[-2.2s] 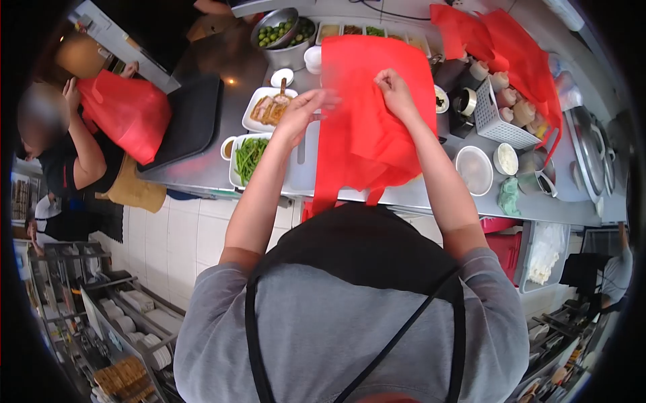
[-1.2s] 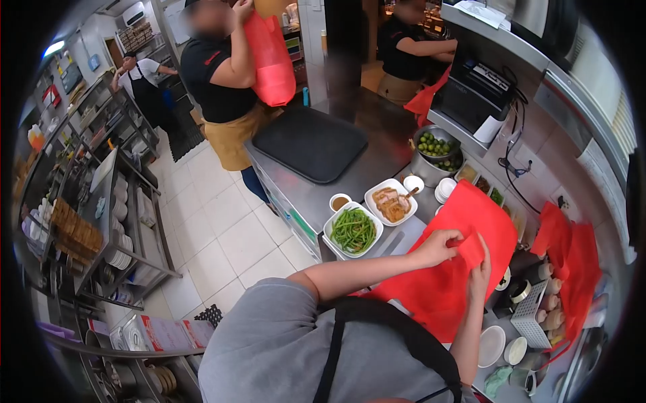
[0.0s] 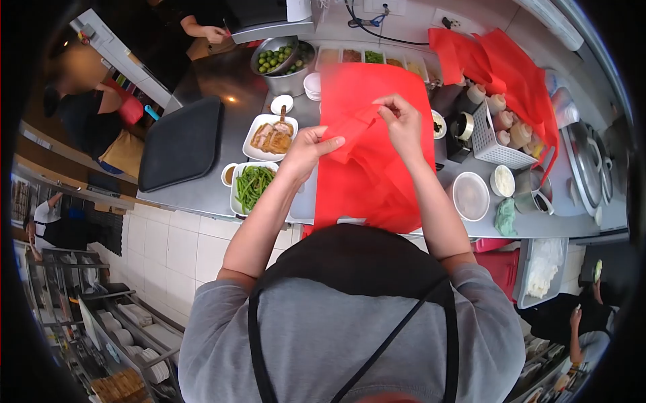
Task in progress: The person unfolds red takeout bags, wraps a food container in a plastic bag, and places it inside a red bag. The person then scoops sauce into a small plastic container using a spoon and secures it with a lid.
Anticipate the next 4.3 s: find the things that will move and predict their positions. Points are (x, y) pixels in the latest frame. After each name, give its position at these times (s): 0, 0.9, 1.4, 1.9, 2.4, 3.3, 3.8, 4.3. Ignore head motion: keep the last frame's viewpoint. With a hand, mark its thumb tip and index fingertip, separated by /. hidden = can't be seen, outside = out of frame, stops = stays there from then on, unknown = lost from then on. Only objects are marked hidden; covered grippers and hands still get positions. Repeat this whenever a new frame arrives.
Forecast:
flat red takeout bag: (373, 146) (384, 150) (388, 153) (379, 148) (374, 143) (366, 147) (366, 139) (402, 119)
crumpled red takeout bag: hidden hidden (117, 90) (117, 90) (117, 90) (117, 90) (137, 178) (164, 284)
left hand: (342, 140)/(348, 137) (393, 162)/(391, 146) (377, 133)/(370, 132) (361, 164)/(363, 156) (335, 154)/(337, 153) (167, 105)/(103, 104) (112, 147)/(103, 144) (131, 271)/(137, 276)
right hand: (380, 109)/(376, 105) (421, 150)/(420, 147) (443, 157)/(434, 152) (428, 122)/(436, 116) (430, 107)/(432, 107) (418, 95)/(426, 96) (420, 91)/(424, 92) (471, 83)/(464, 77)

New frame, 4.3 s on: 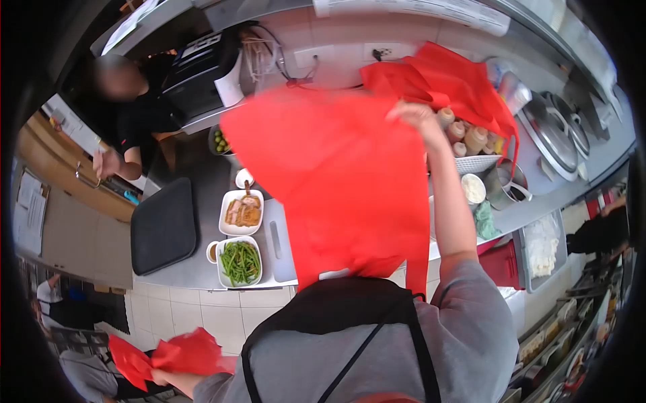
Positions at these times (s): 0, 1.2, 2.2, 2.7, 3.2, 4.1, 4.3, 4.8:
flat red takeout bag: (343, 176) (291, 210) stops
crumpled red takeout bag: (177, 358) (158, 358) (139, 346) (112, 325) (79, 297) (65, 334) hidden (117, 401)
left hand: (143, 349)/(149, 352) (146, 359)/(140, 357) (137, 348)/(133, 343) (84, 328)/(79, 326) (72, 301)/(70, 300) (95, 351)/(100, 355) (108, 357)/(112, 360) (99, 330)/(101, 330)
right hand: (400, 120)/(391, 117) (264, 260)/(250, 244) (115, 340)/(123, 344) (99, 320)/(97, 321) (70, 299)/(68, 294) (61, 332)/(59, 331) unknown

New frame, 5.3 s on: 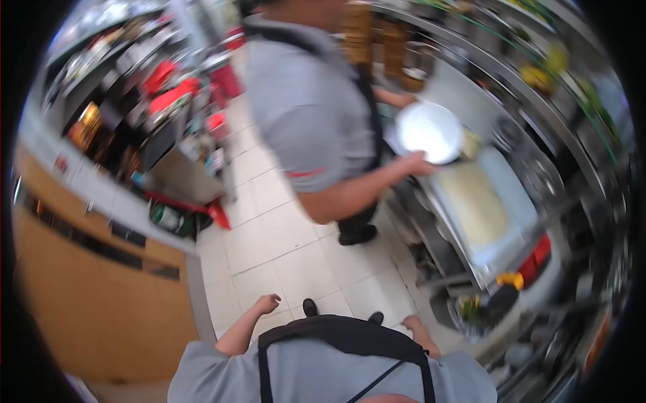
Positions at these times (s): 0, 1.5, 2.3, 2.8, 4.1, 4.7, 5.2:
left hand: (276, 304)/(278, 300) (190, 141)/(190, 145) (207, 73)/(208, 74) (190, 77)/(190, 78) (182, 81)/(182, 82) (172, 70)/(169, 71) (159, 73)/(156, 72)
right hand: (400, 323)/(404, 322) (234, 114)/(239, 114) (273, 80)/(275, 80) (212, 69)/(215, 68) (183, 66)/(184, 66) (165, 61)/(165, 62) (163, 69)/(161, 67)

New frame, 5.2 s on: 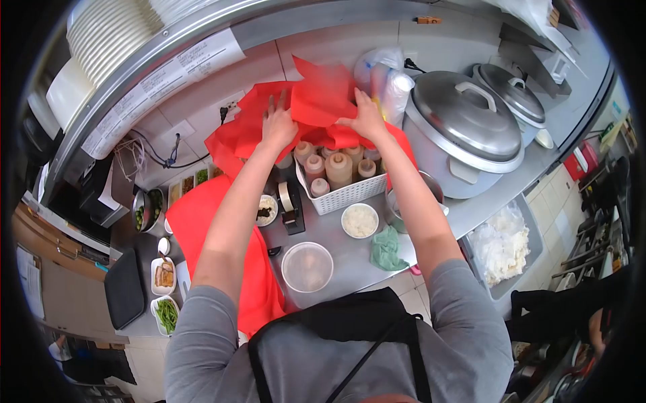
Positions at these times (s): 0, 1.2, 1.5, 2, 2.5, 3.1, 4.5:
bunch of red takeout bags: (308, 111) (268, 155) (161, 240) (175, 332) outside (114, 386) (93, 364)
left hand: (296, 117)/(293, 98) (255, 117)/(258, 110) (183, 212)/(182, 201) (149, 354)/(144, 350) outside (114, 389)/(110, 390) (93, 360)/(92, 349)
right hand: (336, 119)/(354, 87) (267, 94)/(257, 91) (239, 186)/(211, 125) (166, 350)/(165, 359) outside (120, 390)/(117, 386) (94, 368)/(92, 359)

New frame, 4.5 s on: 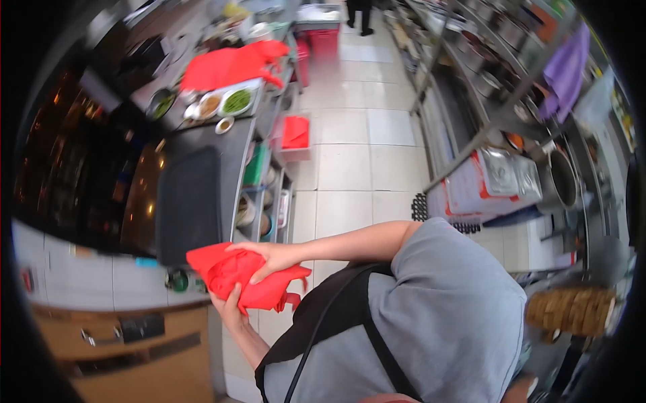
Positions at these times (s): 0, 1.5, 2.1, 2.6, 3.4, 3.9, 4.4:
flat red takeout bag: (232, 66) (232, 66) (232, 66) (232, 66) (233, 70) (235, 19) (234, 9)
bunch of red takeout bags: (245, 277) (445, 74) (443, 58) hidden hidden hidden hidden
left hand: (239, 284)/(217, 269) (332, 103)/(329, 108) (339, 86)/(337, 92) (294, 65)/(293, 69) (220, 85)/(215, 98) (224, 37)/(211, 47) (217, 14)/(211, 12)
right hand: (258, 282)/(230, 252) (449, 75)/(451, 80) (411, 67)/(415, 63) (306, 44)/(303, 38) (231, 53)/(230, 53) outside/(219, 0) outside

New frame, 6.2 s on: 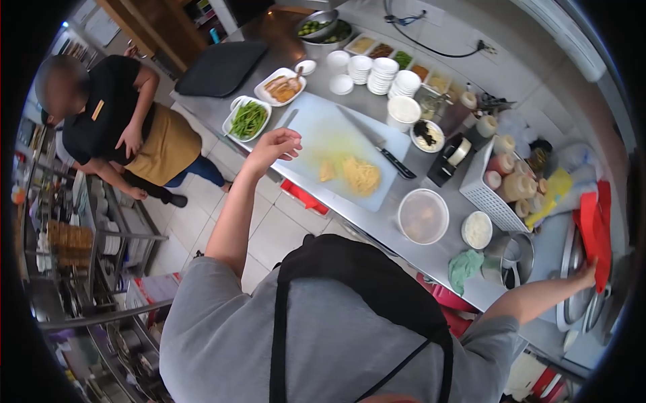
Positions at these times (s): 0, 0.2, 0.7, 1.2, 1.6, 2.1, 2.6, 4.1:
left hand: (298, 140)/(299, 139) (277, 131)/(279, 131) (231, 77)/(234, 77) (314, 59)/(317, 60) (367, 90)/(369, 90) (424, 91)/(424, 91) (425, 75)/(424, 74) (406, 120)/(403, 113)
right hand: (593, 260)/(593, 271) (599, 286)/(591, 315) unknown

